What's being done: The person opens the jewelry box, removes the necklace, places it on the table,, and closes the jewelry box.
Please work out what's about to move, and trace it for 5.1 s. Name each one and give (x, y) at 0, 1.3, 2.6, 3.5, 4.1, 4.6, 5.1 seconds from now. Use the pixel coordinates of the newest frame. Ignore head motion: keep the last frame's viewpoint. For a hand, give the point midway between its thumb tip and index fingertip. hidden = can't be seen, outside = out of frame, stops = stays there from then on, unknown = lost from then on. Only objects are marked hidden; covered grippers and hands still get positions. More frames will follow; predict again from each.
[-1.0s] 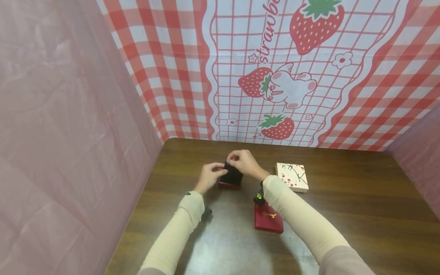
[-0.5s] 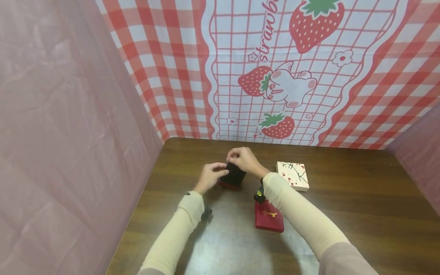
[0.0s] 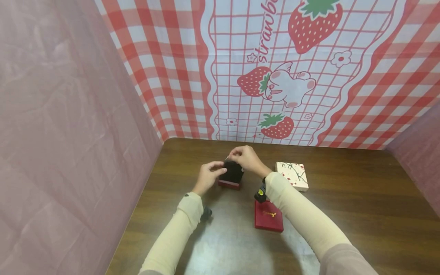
black foam insert: (232, 172) (226, 167) (222, 164) (215, 156) (204, 144) (200, 145) (199, 154)
thin chain necklace with pendant: hidden hidden (233, 155) (227, 145) (227, 151) stops
left hand: (230, 166) (224, 162) (219, 160) (212, 152) (200, 143) (197, 144) (195, 151)
right hand: (233, 157) (234, 158) (235, 148) (236, 147) (238, 157) (241, 164) (245, 153)

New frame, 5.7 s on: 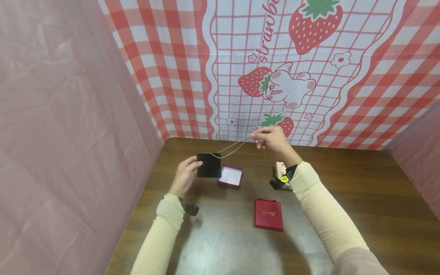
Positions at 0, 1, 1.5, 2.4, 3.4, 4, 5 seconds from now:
black foam insert: (209, 165) (211, 165) (213, 168) (218, 168) (222, 167) (223, 169) (224, 171)
thin chain necklace with pendant: (234, 147) (240, 147) (238, 140) (252, 143) (263, 148) (254, 143) (254, 167)
left hand: (206, 160) (209, 160) (209, 163) (214, 163) (217, 163) (219, 165) (219, 167)
right hand: (255, 135) (259, 130) (262, 122) (268, 124) (265, 131) (262, 135) (257, 189)

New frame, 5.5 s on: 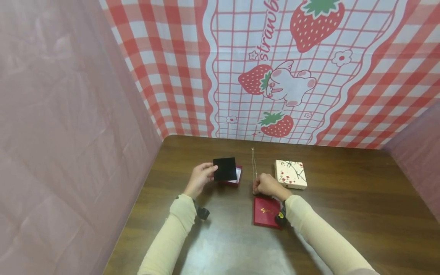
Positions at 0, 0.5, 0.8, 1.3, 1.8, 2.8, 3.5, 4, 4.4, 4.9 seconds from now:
thin chain necklace with pendant: (254, 169) (254, 170) (254, 170) (256, 190) stops
right hand: (258, 192) (259, 190) (259, 188) (254, 185) (252, 178) (246, 168) (241, 168) stops

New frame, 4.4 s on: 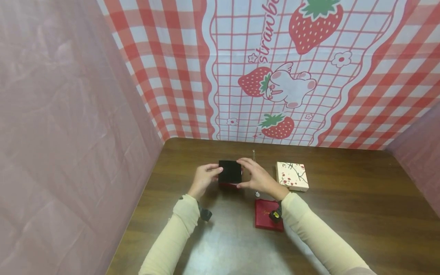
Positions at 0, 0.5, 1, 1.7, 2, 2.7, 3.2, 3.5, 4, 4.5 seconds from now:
left hand: (225, 166) (226, 165) (226, 164) (228, 166) (228, 168) (228, 169) (229, 169) (230, 171) (232, 175) (232, 176)

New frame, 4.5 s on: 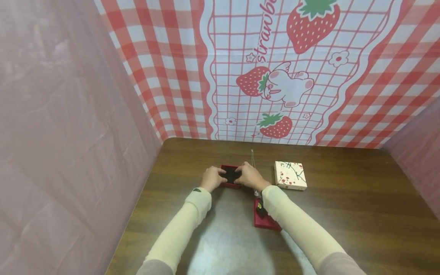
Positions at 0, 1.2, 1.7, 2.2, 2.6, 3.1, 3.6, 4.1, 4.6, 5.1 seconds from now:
right hand: (239, 177) (242, 171) (247, 171) (255, 176) (261, 185) (271, 197) (274, 209) stops

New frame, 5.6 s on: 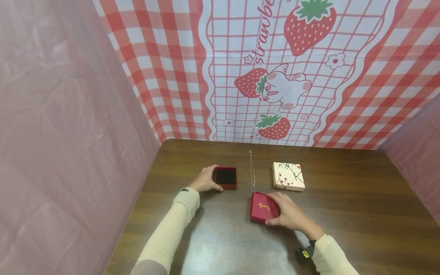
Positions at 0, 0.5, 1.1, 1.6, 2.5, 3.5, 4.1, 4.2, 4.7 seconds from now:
red jewelry box lid: (265, 208) (257, 190) (242, 177) (232, 173) (227, 174) (226, 176) stops
right hand: (270, 207) (262, 190) (247, 176) (238, 173) (232, 174) (232, 175) stops

